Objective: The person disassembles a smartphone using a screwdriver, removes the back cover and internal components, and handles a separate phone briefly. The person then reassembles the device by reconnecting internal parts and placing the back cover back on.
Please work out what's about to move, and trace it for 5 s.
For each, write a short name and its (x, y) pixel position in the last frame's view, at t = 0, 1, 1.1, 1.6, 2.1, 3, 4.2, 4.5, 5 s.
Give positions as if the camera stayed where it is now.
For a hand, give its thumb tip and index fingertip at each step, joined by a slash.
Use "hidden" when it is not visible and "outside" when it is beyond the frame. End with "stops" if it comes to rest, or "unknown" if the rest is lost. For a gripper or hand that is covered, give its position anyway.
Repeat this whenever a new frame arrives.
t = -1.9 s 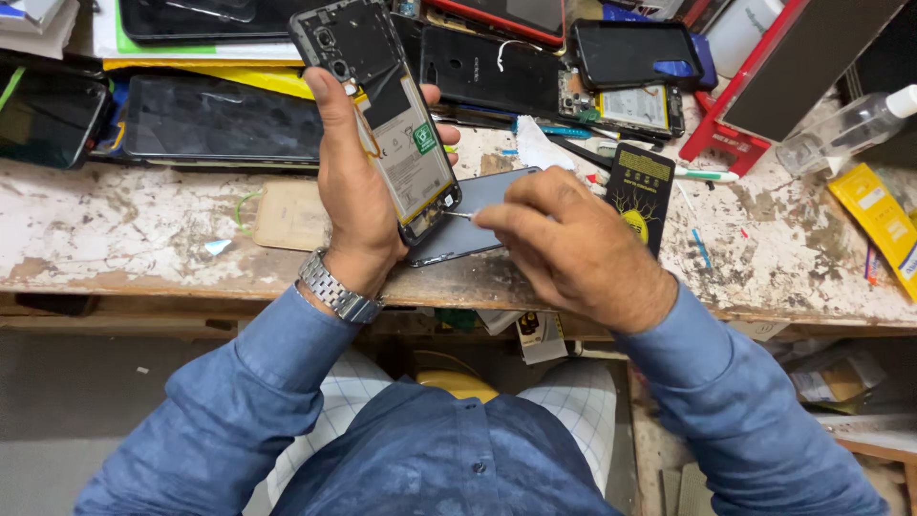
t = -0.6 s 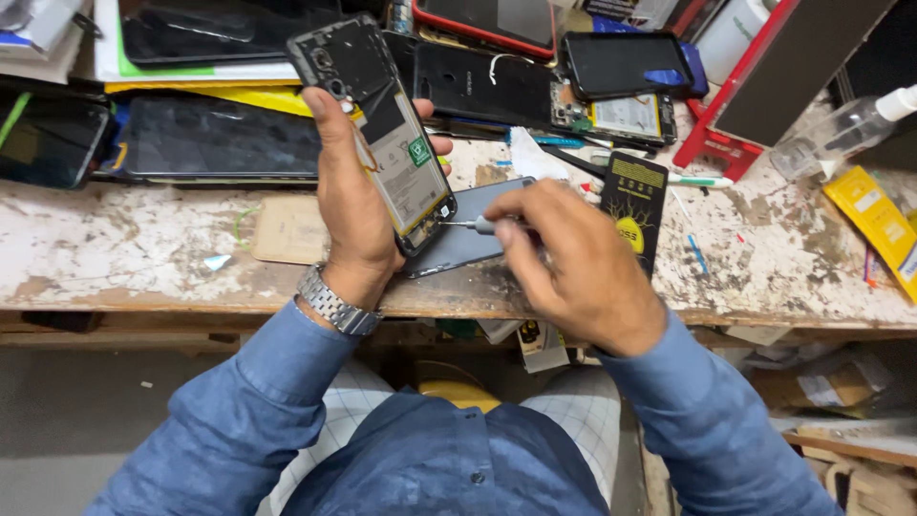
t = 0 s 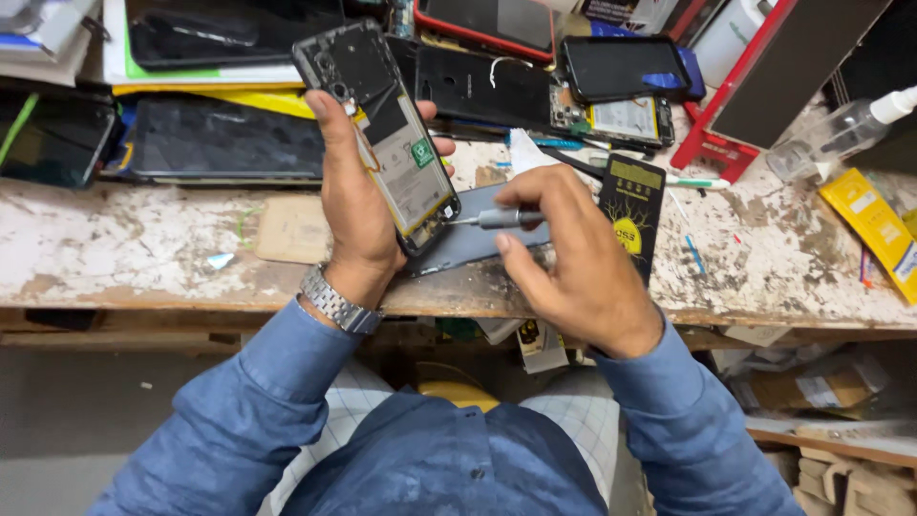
small gray precision screwdriver: (502, 218) (499, 223) (511, 219) (492, 243) (489, 245) (491, 241) (494, 243) (496, 238) (516, 227)
left hand: (305, 96)/(406, 94) (294, 108)/(391, 91) (295, 108)/(395, 91) (289, 116)/(395, 94) (292, 117)/(404, 98) (300, 112)/(405, 98) (302, 111)/(400, 95) (305, 110)/(403, 97) (294, 100)/(398, 94)
right hand: (504, 236)/(509, 196) (513, 247)/(509, 231) (528, 242)/(523, 223) (491, 256)/(497, 232) (497, 265)/(495, 236) (496, 259)/(493, 233) (491, 249)/(504, 218) (493, 251)/(503, 215) (525, 245)/(526, 226)

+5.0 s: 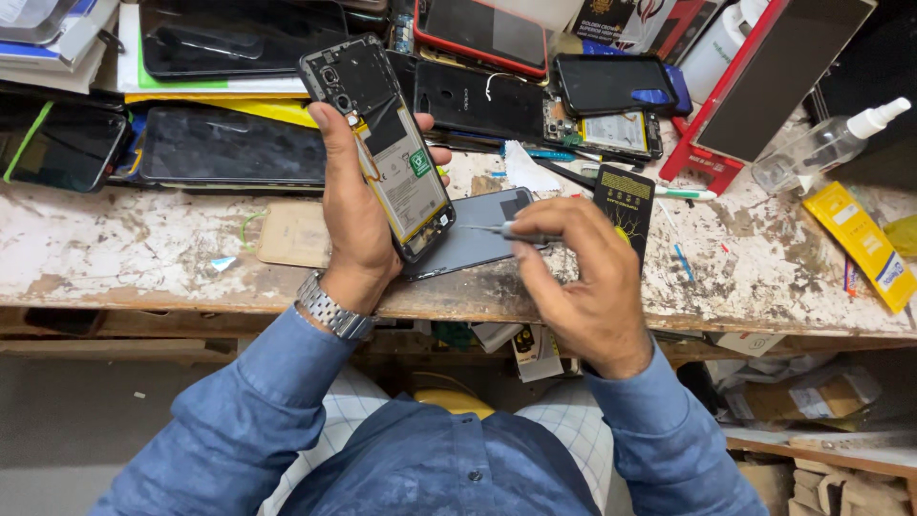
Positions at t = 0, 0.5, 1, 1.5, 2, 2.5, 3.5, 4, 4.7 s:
opened smartphone with exposed battery: (381, 148) (452, 202) (418, 187) (406, 178) (408, 175) (413, 177) (405, 169) stops
small gray precision screwdriver: (516, 231) (503, 235) (530, 265) (488, 271) (480, 268) (485, 265) (483, 252) (484, 255) (495, 249)
left hand: (307, 108)/(404, 105) (410, 138)/(482, 165) (350, 124)/(468, 157) (329, 132)/(444, 136) (341, 131)/(451, 140) (344, 129)/(451, 144) (337, 123)/(442, 135) (338, 124)/(443, 134) (344, 118)/(445, 136)
right hand: (524, 248)/(525, 229) (517, 254)/(511, 233) (538, 277)/(547, 257) (495, 284)/(503, 264) (485, 277)/(486, 250) (491, 281)/(487, 255) (500, 252)/(494, 239) (500, 257)/(493, 243) (483, 270)/(503, 222)

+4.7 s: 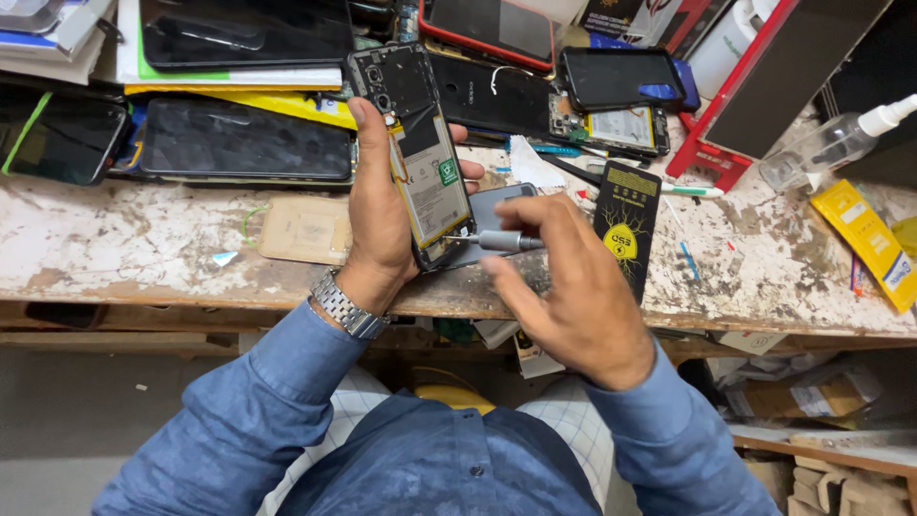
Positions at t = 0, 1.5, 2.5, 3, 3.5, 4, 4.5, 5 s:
opened smartphone with exposed battery: (414, 158) (411, 160) (436, 185) (420, 175) (425, 184) (441, 192) (432, 183) (419, 173)
small gray precision screwdriver: (502, 241) (491, 244) (537, 246) (513, 274) (539, 223) (534, 257) (527, 275) (601, 241)
left hand: (350, 109)/(450, 128) (349, 115)/(442, 124) (380, 119)/(472, 150) (346, 113)/(465, 145) (364, 126)/(461, 147) (385, 127)/(478, 156) (369, 119)/(470, 144) (345, 116)/(452, 129)
right hand: (489, 262)/(509, 214) (512, 267)/(499, 243) (547, 259)/(551, 237) (521, 289)/(525, 264) (545, 236)/(548, 217) (544, 272)/(550, 249) (532, 289)/(537, 264) (635, 209)/(621, 210)

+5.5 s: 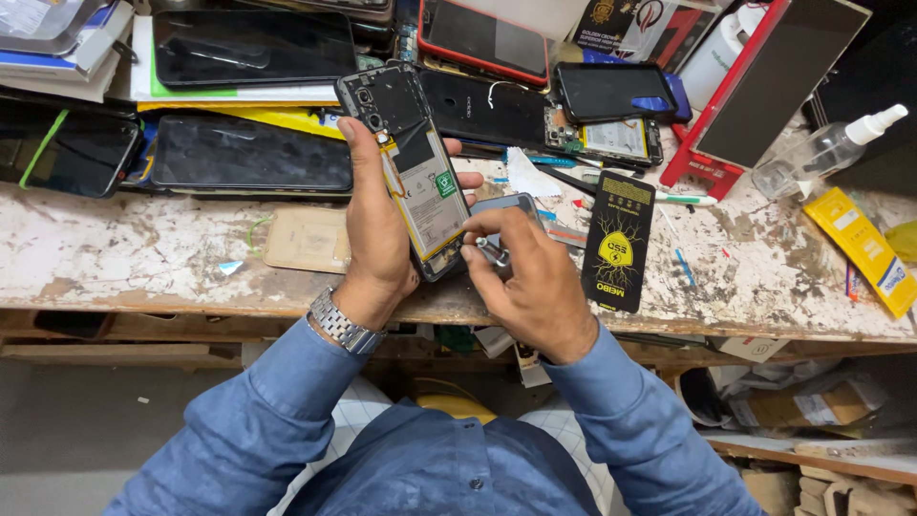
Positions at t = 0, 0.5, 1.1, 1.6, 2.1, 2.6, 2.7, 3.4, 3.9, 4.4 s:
opened smartphone with exposed battery: (408, 171) (404, 169) (379, 161) (397, 168) (392, 169) (396, 170) (397, 172) (394, 165) (468, 166) (560, 204)
small gray precision screwdriver: (490, 251) (471, 254) (487, 228) (460, 247) (481, 230) (454, 241) (456, 248) (493, 219) (552, 238) hidden
left hand: (339, 130)/(436, 130) (340, 131)/(430, 133) (303, 127)/(401, 120) (333, 132)/(426, 131) (325, 137)/(421, 132) (333, 139)/(426, 138) (335, 137)/(427, 136) (328, 139)/(432, 137) (259, 360)/(243, 309) outside
right hand: (468, 252)/(473, 224) (468, 255)/(472, 228) (468, 231)/(488, 210) (468, 253)/(470, 226) (466, 234)/(485, 209) (463, 248)/(464, 216) (465, 250)/(465, 222) (469, 225)/(470, 200) (514, 226)/(492, 207) (557, 188)/(529, 188)

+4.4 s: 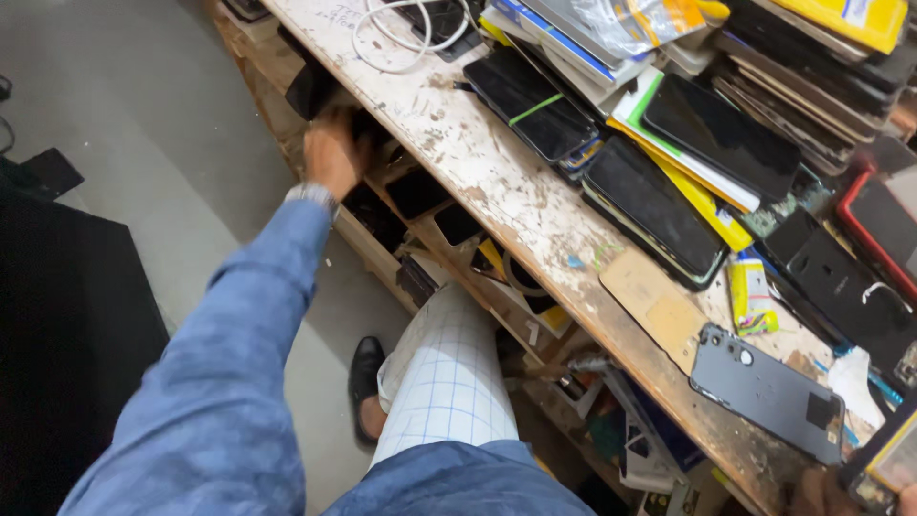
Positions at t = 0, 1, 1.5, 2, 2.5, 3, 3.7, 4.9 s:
working smartphone with photo wallpaper: hidden (314, 161) (355, 279) (397, 375) (418, 399) (423, 392) (435, 383) (422, 364)
left hand: (369, 137)/(351, 109) (312, 154)/(303, 146) (334, 280)/(330, 251) (376, 297)/(410, 319) (368, 302)/(451, 334) (370, 294)/(462, 329) (382, 316)/(473, 341) (372, 303)/(454, 323)

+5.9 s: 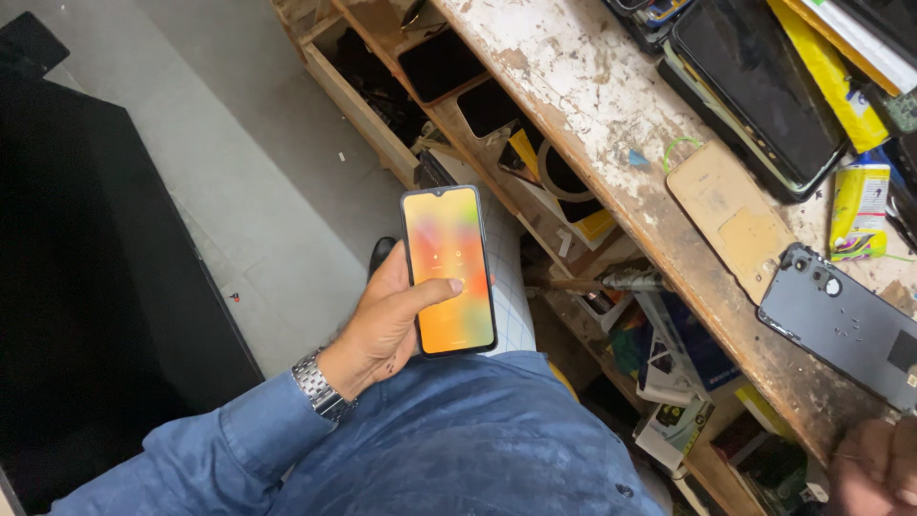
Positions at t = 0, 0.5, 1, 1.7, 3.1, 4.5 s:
working smartphone with photo wallpaper: (449, 271) (444, 273) (446, 274) (315, 63) hidden hidden
left hand: (454, 282)/(458, 234) (456, 280)/(453, 233) (433, 258)/(456, 234) outside/(333, 13) unknown

